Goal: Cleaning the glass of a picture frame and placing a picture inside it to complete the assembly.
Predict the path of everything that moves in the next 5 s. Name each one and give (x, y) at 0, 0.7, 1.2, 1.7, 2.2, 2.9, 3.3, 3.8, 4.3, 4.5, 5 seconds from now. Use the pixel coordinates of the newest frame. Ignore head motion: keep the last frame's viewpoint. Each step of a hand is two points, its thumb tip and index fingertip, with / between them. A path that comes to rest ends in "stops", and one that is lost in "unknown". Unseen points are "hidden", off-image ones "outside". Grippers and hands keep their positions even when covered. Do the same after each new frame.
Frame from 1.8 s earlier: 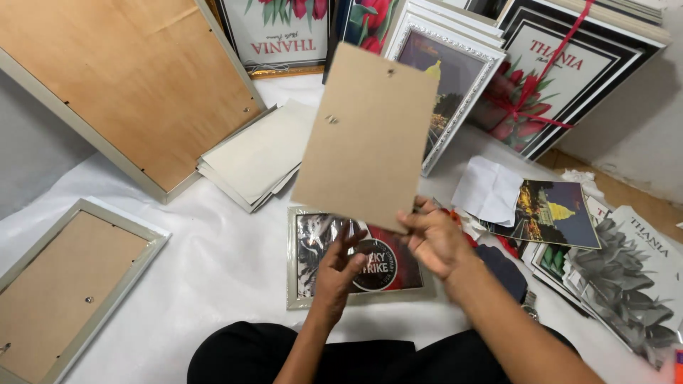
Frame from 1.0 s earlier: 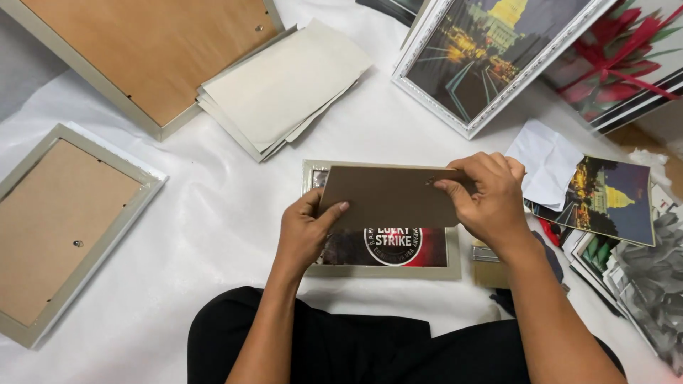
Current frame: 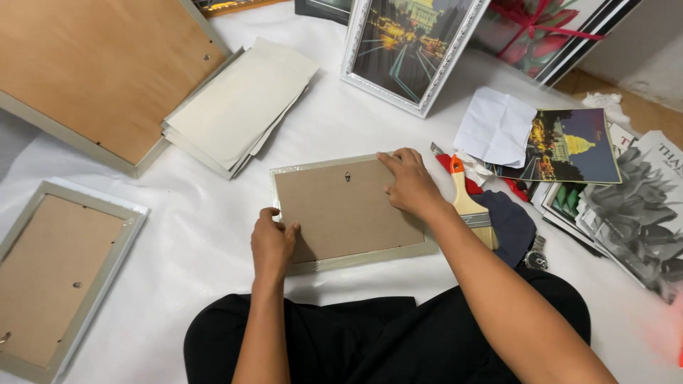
paintbrush with orange-tipped handle: (468, 206) (468, 206) (468, 206) (468, 206) (459, 192) (477, 244) (461, 226) (458, 223) (458, 222) (450, 231) (358, 245)
left hand: (297, 229)/(279, 217) (307, 238)/(289, 217) (311, 238)/(297, 219) (325, 241)/(304, 215) (355, 261)/(335, 219) (353, 262)/(330, 223) (353, 262)/(328, 224) (353, 262)/(328, 222) (352, 261)/(328, 222) (325, 236)/(301, 213) (303, 239)/(269, 234)
right hand: (388, 191)/(380, 156) (408, 219)/(402, 192) (426, 200)/(423, 184) (458, 203)/(470, 195) (446, 191)/(445, 177) (408, 233)/(425, 233) (409, 242)/(420, 231) (406, 242)/(420, 230) (405, 240)/(421, 229) (396, 241)/(412, 234) (313, 257)/(322, 242)

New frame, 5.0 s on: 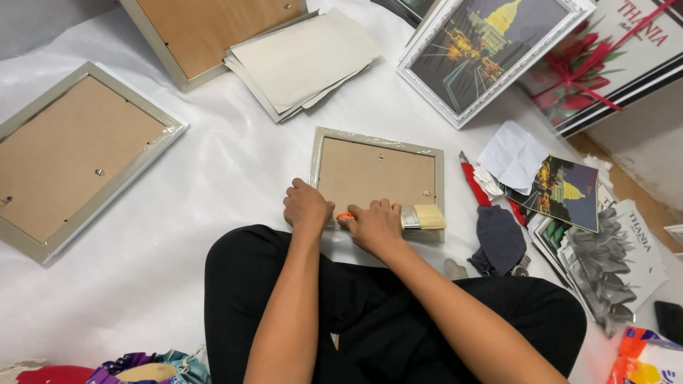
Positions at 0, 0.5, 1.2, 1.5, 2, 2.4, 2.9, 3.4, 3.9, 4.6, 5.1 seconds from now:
paintbrush with orange-tipped handle: (393, 218) (388, 217) (373, 184) (363, 171) (363, 171) (363, 171) (361, 173) (376, 162) (400, 129) (392, 135) (396, 135)
left hand: (331, 203)/(300, 189) (325, 203)/(303, 190) (319, 197)/(306, 191) (313, 193)/(307, 191) (313, 193)/(309, 190) (314, 193)/(310, 191) (316, 194)/(310, 191) (332, 192)/(313, 170) (363, 211)/(349, 181) stops
right hand: (344, 218)/(351, 210) (344, 218)/(349, 209) (328, 177)/(338, 182) (317, 172)/(339, 171) (321, 173)/(341, 170) (325, 173)/(341, 170) (327, 171)/(339, 171) (333, 153)/(348, 159) (362, 138)/(363, 140) (357, 145)/(358, 146) (358, 145)/(360, 144)

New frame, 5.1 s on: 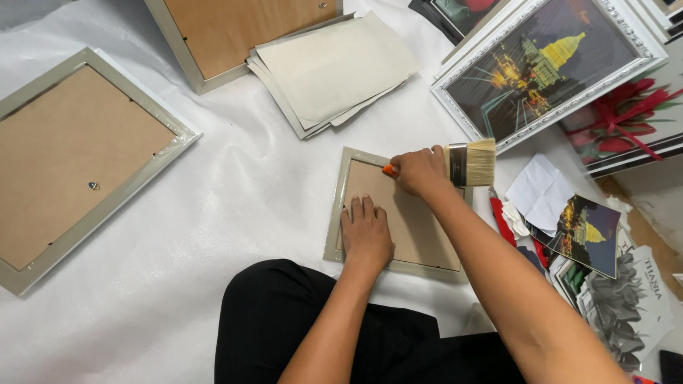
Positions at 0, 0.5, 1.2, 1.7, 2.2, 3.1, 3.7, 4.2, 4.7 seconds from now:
paintbrush with orange-tipped handle: (441, 166) (439, 168) (504, 224) (530, 277) (527, 275) (510, 260) (389, 207) (468, 195) (448, 178)
left hand: (391, 244)/(377, 208) (392, 243)/(377, 208) (392, 236)/(379, 201) (386, 241)/(366, 193) (390, 238)/(366, 190) (379, 190)/(344, 183) (338, 156)/(329, 169) (352, 155)/(339, 170) (345, 155)/(337, 170)
right hand: (393, 169)/(392, 166) (391, 165)/(391, 164) (482, 195)/(480, 183) (488, 252)/(486, 244) (488, 249)/(481, 241) (505, 259)/(505, 252) (395, 211)/(393, 201) (460, 198)/(457, 195) (453, 174)/(455, 172)

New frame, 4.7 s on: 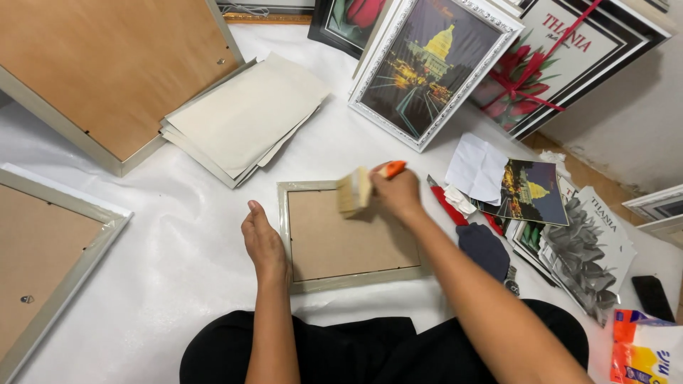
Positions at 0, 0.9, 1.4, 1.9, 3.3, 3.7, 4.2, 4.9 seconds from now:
paintbrush with orange-tipped handle: (369, 185) (367, 269) (291, 214) (419, 181) (313, 184) (441, 201) (450, 221) (444, 244)
left hand: (251, 200)/(260, 211) (232, 212)/(244, 215) (225, 202)/(233, 210) (245, 203)/(250, 212) (233, 201)/(241, 208) (260, 209)/(266, 217) (336, 257)/(314, 245) (344, 266)/(315, 247)
right hand: (371, 180)/(374, 176) (364, 280)/(362, 270) (292, 208)/(290, 201) (419, 177)/(422, 173) (321, 177)/(320, 171) (444, 198)/(443, 192) (450, 219)/(448, 212) (449, 256)/(441, 238)

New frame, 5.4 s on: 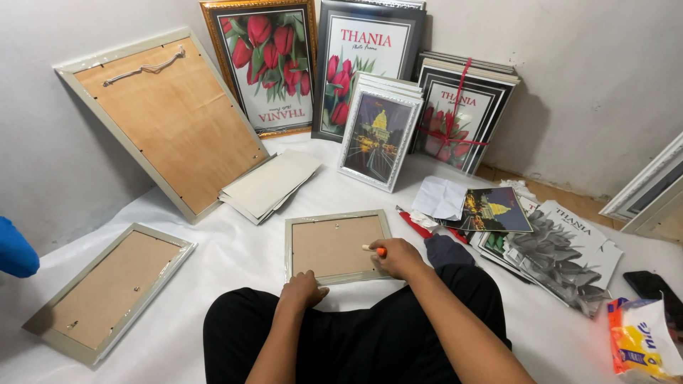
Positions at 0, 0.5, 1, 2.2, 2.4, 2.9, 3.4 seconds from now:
paintbrush with orange-tipped handle: (375, 250) (361, 255) (369, 248) (318, 250) (321, 255) (372, 266) (361, 259)
left hand: (327, 289)/(310, 282) (333, 306)/(322, 293) (344, 330)/(335, 316) (325, 262)/(312, 245) (329, 259)/(328, 254) (373, 275)/(377, 256) (371, 257)/(364, 269)
right hand: (377, 257)/(370, 249) (362, 264)/(357, 255) (369, 255)/(366, 246) (314, 250)/(318, 250) (321, 236)/(322, 231) (345, 216)/(348, 227) (360, 203)/(361, 211)

